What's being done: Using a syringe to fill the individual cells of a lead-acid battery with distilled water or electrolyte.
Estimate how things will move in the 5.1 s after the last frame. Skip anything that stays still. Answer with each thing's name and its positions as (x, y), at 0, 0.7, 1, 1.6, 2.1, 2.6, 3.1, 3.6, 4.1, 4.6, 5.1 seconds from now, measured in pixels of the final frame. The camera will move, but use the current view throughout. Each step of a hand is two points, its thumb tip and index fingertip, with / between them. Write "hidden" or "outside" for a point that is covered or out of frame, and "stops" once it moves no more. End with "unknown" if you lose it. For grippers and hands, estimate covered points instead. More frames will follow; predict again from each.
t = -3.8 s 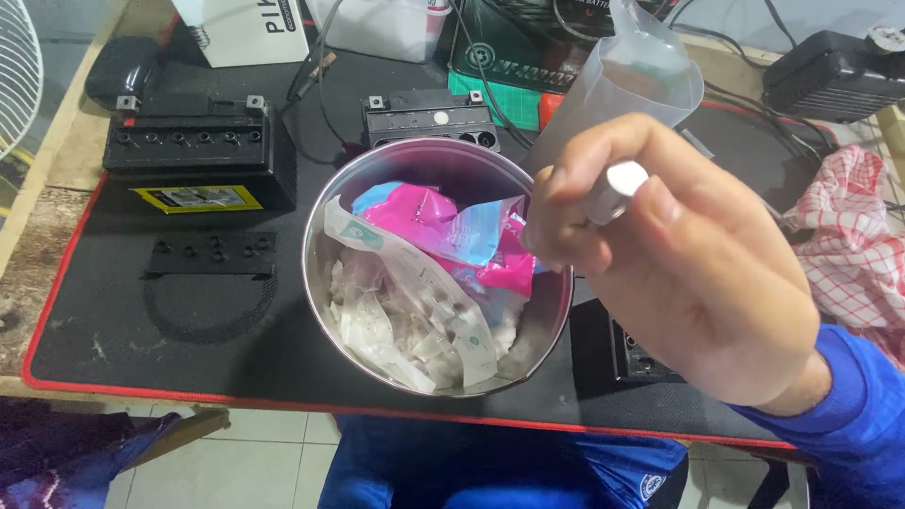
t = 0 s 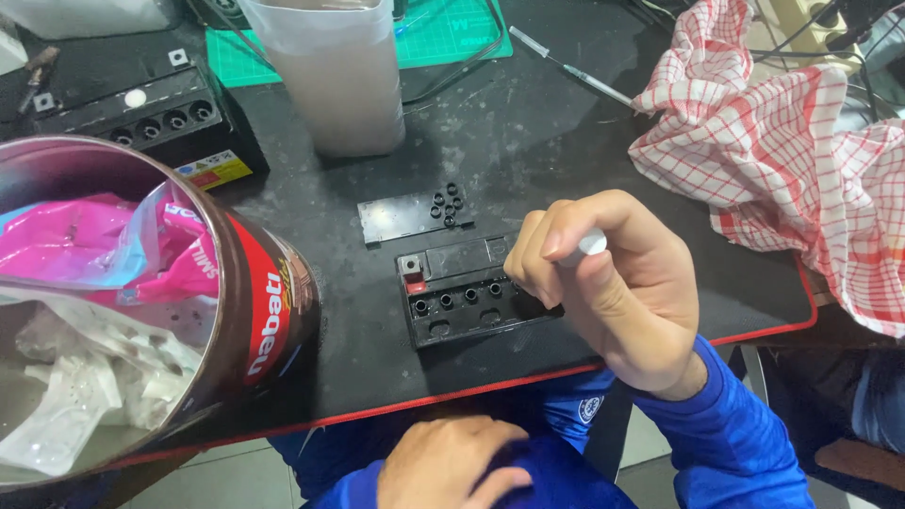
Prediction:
clear plastic syringe with white plunger: (573, 256) (556, 263) (560, 266) (550, 271) (553, 275) (537, 273) (539, 279) (542, 270) (546, 267) stops
left hand: (538, 482)/(530, 440) (540, 276)/(534, 238) (543, 276)/(541, 263) (530, 276)/(529, 273) (530, 276)/(531, 274) (522, 276)/(519, 272) (517, 268)/(516, 273) (517, 263)/(523, 270) (524, 268)/(530, 265) (522, 267)/(529, 264) (529, 269)/(528, 269)
right hand: (590, 262)/(554, 260) (586, 263)/(531, 257) (591, 267)/(534, 261) (569, 275)/(516, 263) (569, 282)/(516, 262) (550, 276)/(502, 265) (548, 274)/(516, 286) (561, 266)/(528, 282) (560, 256)/(536, 265) (542, 264)/(528, 265) (563, 257)/(551, 259)

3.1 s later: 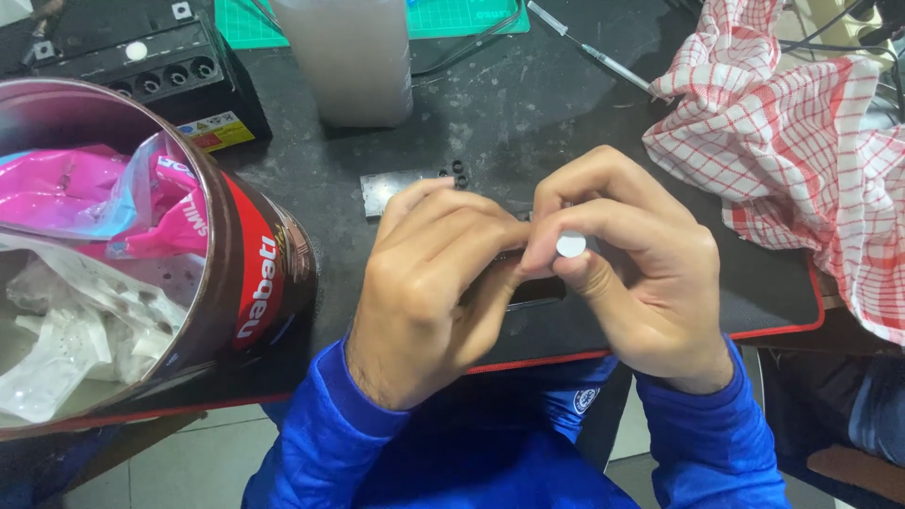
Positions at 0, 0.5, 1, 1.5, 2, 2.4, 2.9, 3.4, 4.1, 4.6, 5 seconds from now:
clear plastic syringe with white plunger: (552, 256) (556, 247) (561, 243) (561, 251) (564, 249) (571, 244) (561, 241) (552, 241) (623, 248) (682, 230) (668, 246)
left hand: (530, 245)/(528, 250) (529, 239)/(535, 247) (536, 245)/(543, 242) (534, 244)/(542, 241) (541, 246)/(540, 246) (539, 245)/(543, 243) (542, 243)/(537, 235) (527, 243)/(538, 235) (446, 343)/(404, 301) (455, 334)/(405, 281) (461, 329)/(411, 279)
right hand: (564, 248)/(527, 262) (579, 239)/(540, 258) (579, 228)/(551, 240) (559, 237)/(542, 239) (581, 231)/(567, 234) (586, 230)/(573, 225) (584, 221)/(571, 223) (541, 240)/(533, 202) (710, 273)/(683, 256) (783, 214)/(728, 228) (754, 254)/(689, 258)

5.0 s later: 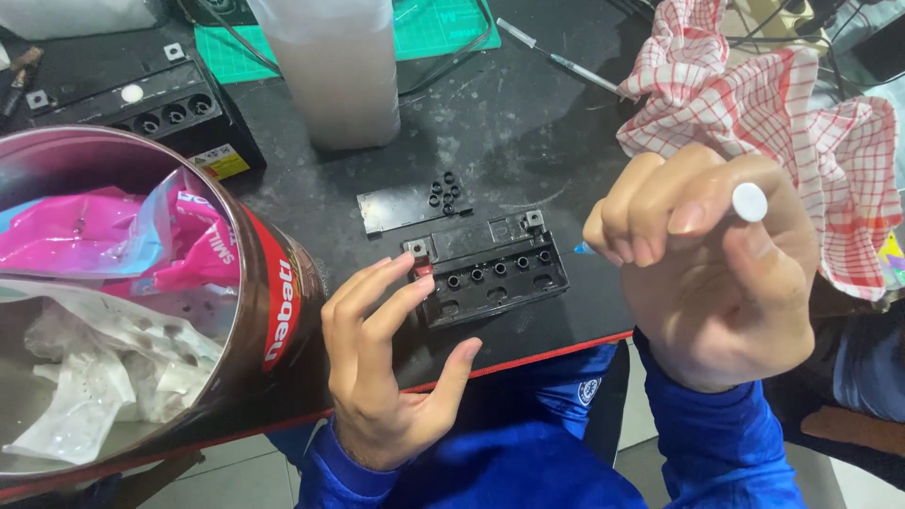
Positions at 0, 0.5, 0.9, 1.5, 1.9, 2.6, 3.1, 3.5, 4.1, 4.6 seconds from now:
clear plastic syringe with white plunger: (665, 228) (623, 229) (613, 224) (603, 231) (594, 232) (598, 230) (603, 233) (607, 237) (593, 233) (592, 235)
left hand: (475, 330)/(426, 287) (475, 329)/(431, 286) (476, 327)/(432, 285) (509, 314)/(481, 277) (553, 247)/(551, 252) (581, 240)/(566, 237) (584, 236)/(577, 235) (590, 234)/(583, 232) (578, 240)/(570, 232) (574, 230)/(572, 239)
right hand: (740, 225)/(684, 236) (698, 214)/(621, 241) (643, 207)/(611, 208) (627, 215)/(619, 220) (626, 215)/(587, 226) (627, 228)/(590, 222) (619, 238)/(600, 201) (626, 238)/(607, 208) (601, 233)/(582, 216) (589, 238)/(601, 213)

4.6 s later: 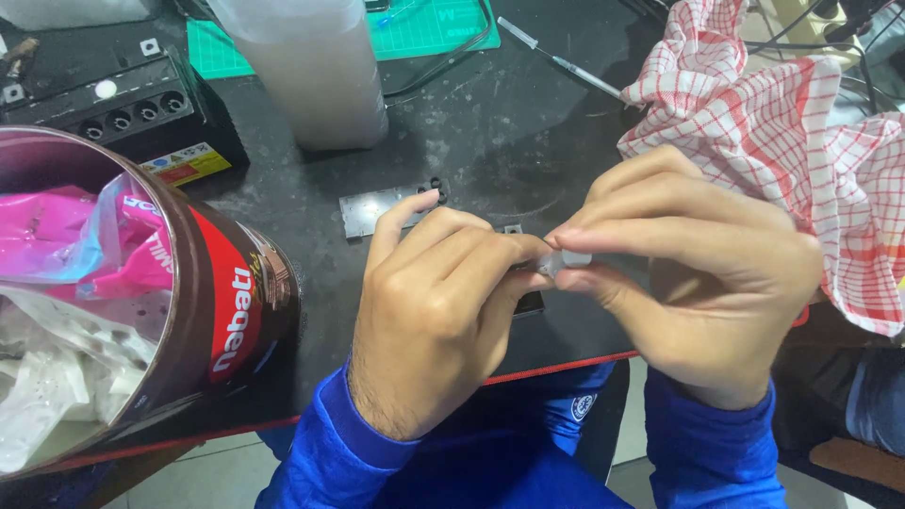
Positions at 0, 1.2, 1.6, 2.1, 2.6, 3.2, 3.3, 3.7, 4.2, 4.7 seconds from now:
clear plastic syringe with white plunger: (554, 263) (565, 258) (549, 258) (552, 259) (567, 259) (560, 257) (550, 249) (565, 255) (572, 256) (554, 258)
right hand: (547, 267)/(562, 241) (589, 227)/(588, 276) (586, 260)/(572, 272) (593, 237)/(605, 305) (602, 223)/(622, 289) (579, 242)/(610, 291) (594, 249)/(593, 292) (587, 241)/(607, 258) (645, 268)/(686, 301) (542, 274)/(548, 221)

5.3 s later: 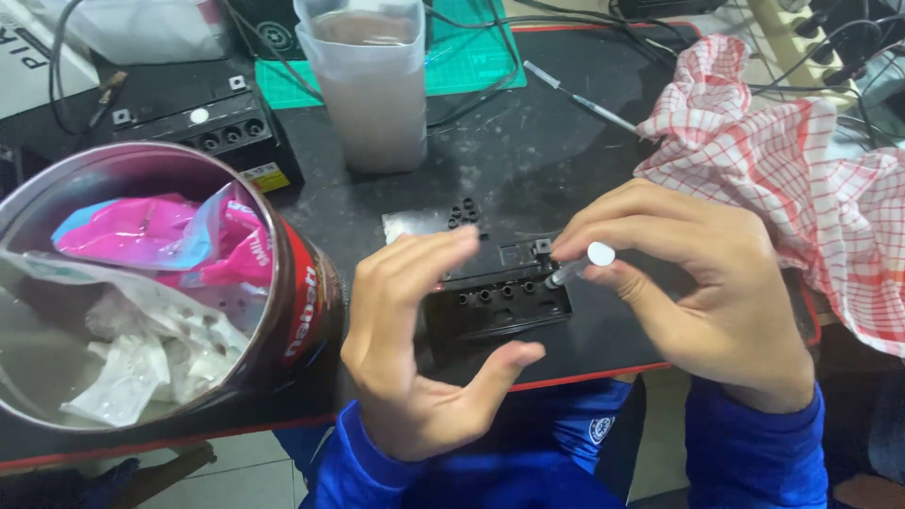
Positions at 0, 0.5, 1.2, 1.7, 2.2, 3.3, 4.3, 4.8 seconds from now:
clear plastic syringe with white plunger: (574, 267) (576, 268) (466, 309) (431, 305) (429, 300) (433, 319) (434, 295) (442, 293)
left hand: (543, 340)/(469, 253) (474, 341)/(413, 251) (478, 345)/(412, 257) (434, 360)/(396, 266) (399, 323)/(391, 316) (427, 299)/(433, 295) stops
right hand: (580, 257)/(561, 264) (618, 262)/(592, 276) (500, 307)/(481, 318) (443, 299)/(431, 315) (440, 302)/(421, 310) (438, 281)/(409, 312) (500, 273)/(449, 331) (477, 266)/(473, 319)

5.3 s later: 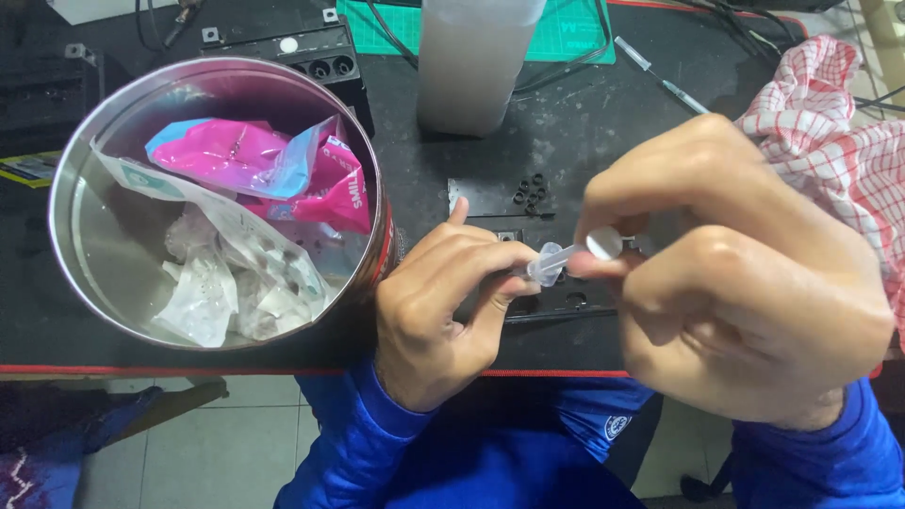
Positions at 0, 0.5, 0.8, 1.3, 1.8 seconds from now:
right hand: (579, 238)/(614, 305) (579, 270)/(610, 314) (576, 262)/(615, 312) (589, 261)/(601, 301) (615, 263)/(660, 320)

